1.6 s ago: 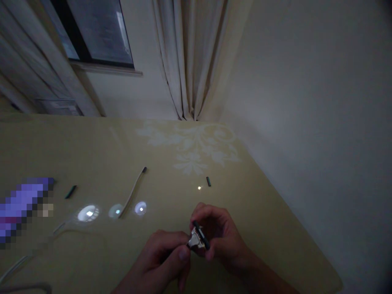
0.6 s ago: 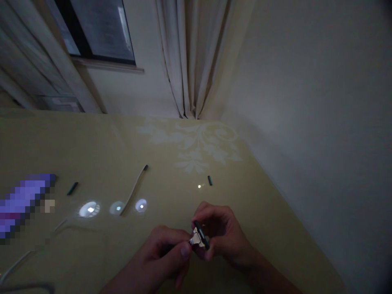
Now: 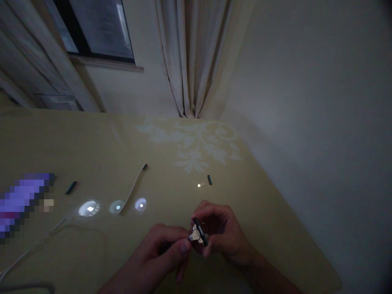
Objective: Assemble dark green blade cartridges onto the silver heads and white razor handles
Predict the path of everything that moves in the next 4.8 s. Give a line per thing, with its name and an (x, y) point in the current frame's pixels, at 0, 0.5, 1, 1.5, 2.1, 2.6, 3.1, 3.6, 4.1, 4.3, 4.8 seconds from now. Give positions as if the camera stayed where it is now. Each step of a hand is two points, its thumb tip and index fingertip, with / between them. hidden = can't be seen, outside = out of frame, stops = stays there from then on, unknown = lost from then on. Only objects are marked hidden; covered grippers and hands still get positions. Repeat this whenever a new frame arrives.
left hand: (192, 241)/(201, 265) (193, 237)/(198, 265) (189, 237)/(201, 255) (190, 236)/(201, 257) (191, 238)/(201, 261) (191, 240)/(201, 261) (191, 237)/(200, 260) (190, 238)/(195, 267) (192, 236)/(195, 263) (191, 238)/(196, 261) (190, 232)/(194, 266)

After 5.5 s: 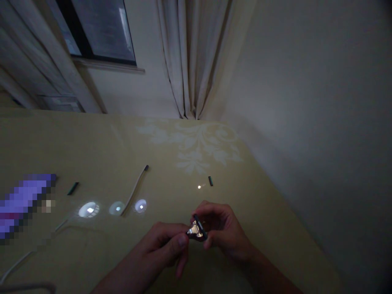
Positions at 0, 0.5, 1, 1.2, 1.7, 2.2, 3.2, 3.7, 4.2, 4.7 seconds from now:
silver razor handle: (192, 230) (191, 231) (191, 234) (191, 236) (191, 238) (191, 238) (192, 241) (192, 243) (191, 239) (190, 239)
dark green blade cartridge: (201, 226) (201, 226) (200, 229) (200, 230) (200, 232) stops
left hand: (191, 233)/(192, 267) (192, 234)/(188, 269) (190, 239)/(193, 261) (189, 240)/(195, 261) (184, 242)/(190, 258) (190, 245)/(195, 273) (186, 242)/(195, 270) (188, 252)/(201, 271) (186, 243)/(196, 255) (183, 241)/(192, 255)
right hand: (201, 258)/(197, 218) (201, 258)/(196, 216) (200, 262)/(195, 219) (201, 262)/(195, 219) (201, 265)/(195, 221) (201, 263)/(197, 219) (203, 265)/(195, 222) (208, 264)/(196, 223) (203, 272)/(196, 220) (202, 269)/(193, 221)

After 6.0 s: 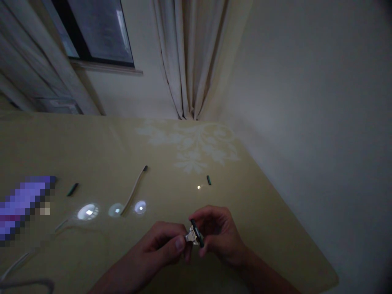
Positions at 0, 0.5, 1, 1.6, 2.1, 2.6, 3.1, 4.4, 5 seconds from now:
silver razor handle: (189, 237) (190, 232) (191, 230) (191, 229) (191, 228) (190, 226) (189, 224) (186, 222) (188, 216)
dark green blade cartridge: (197, 233) (198, 229) (199, 228) (199, 228) (200, 226) (198, 224) (197, 223) (194, 221) (196, 214)
left hand: (184, 238)/(186, 262) (186, 235)/(194, 260) (186, 233)/(195, 253) (186, 231)/(192, 258) (189, 232)/(196, 253) (188, 231)/(197, 247) (192, 231)/(202, 245) (184, 227)/(189, 236) (184, 221)/(186, 234)
right hand: (196, 265)/(193, 220) (194, 262)/(194, 217) (197, 262)/(198, 216) (199, 261)/(196, 215) (199, 260)/(196, 214) (194, 253)/(196, 215) (194, 254)/(195, 214) (191, 247)/(189, 209) (195, 231)/(192, 202)

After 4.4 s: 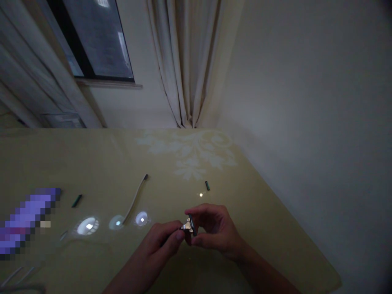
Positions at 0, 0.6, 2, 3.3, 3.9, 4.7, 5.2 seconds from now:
silver razor handle: (185, 226) (187, 222) (179, 220) (224, 182) (222, 184) (234, 198) (234, 198)
dark green blade cartridge: (192, 225) (194, 218) (189, 211) (217, 177) (215, 183) stops
white toothbrush with dark bristles: (135, 200) (135, 200) (135, 200) (137, 196) (177, 203) (240, 189) (205, 205)
dark green blade cartridge: (207, 186) (207, 186) (207, 186) (207, 186) (207, 186) (204, 184) (184, 207)
left hand: (184, 231)/(189, 240) (184, 226)/(186, 239) (181, 222)/(185, 209) (136, 197)/(136, 202) (177, 203)/(177, 204) (208, 188)/(207, 183) (190, 216)/(183, 200)
right hand: (190, 250)/(188, 213) (194, 235)/(190, 207) (193, 231)/(195, 191) (219, 182)/(219, 184) (212, 182)/(213, 184) (234, 171)/(223, 179) (191, 197)/(190, 207)

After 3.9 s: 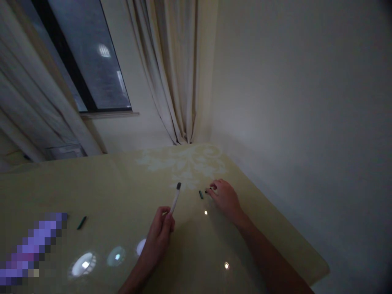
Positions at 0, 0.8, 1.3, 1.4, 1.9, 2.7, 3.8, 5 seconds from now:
silver razor handle: (212, 189) (216, 196) stops
white toothbrush with dark bristles: (172, 209) (224, 188) (196, 205) (195, 206) (195, 211) (198, 200) (196, 206) (194, 210)
dark green blade cartridge: (201, 195) (199, 193) (180, 214) (181, 213) (183, 217) (175, 214) (176, 211) (180, 215)
left hand: (173, 211)/(174, 213) (202, 197)/(201, 192) (185, 221)/(179, 208) (186, 222)/(181, 208) (181, 214)/(184, 214) (174, 207)/(172, 215) (174, 207)/(177, 206) (180, 211)/(178, 211)
right hand: (205, 189)/(207, 191) (218, 175)/(212, 185) (185, 203)/(185, 214) (182, 207)/(185, 217) (184, 209)/(187, 219) (188, 200)/(189, 210) (195, 193)/(187, 210) (180, 214)/(183, 216)

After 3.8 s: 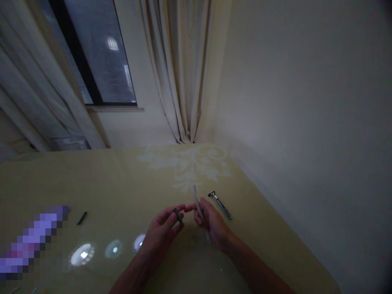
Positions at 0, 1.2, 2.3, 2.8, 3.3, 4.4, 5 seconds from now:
left hand: (177, 212)/(179, 210) (182, 217)/(180, 216) (182, 227)/(179, 209) (181, 225)/(179, 208) stops
right hand: (199, 198)/(189, 215) (183, 219)/(185, 221) (194, 212)/(188, 207) (191, 219)/(185, 212) (190, 218)/(184, 216) (191, 222)/(184, 217) (190, 222)/(184, 219)

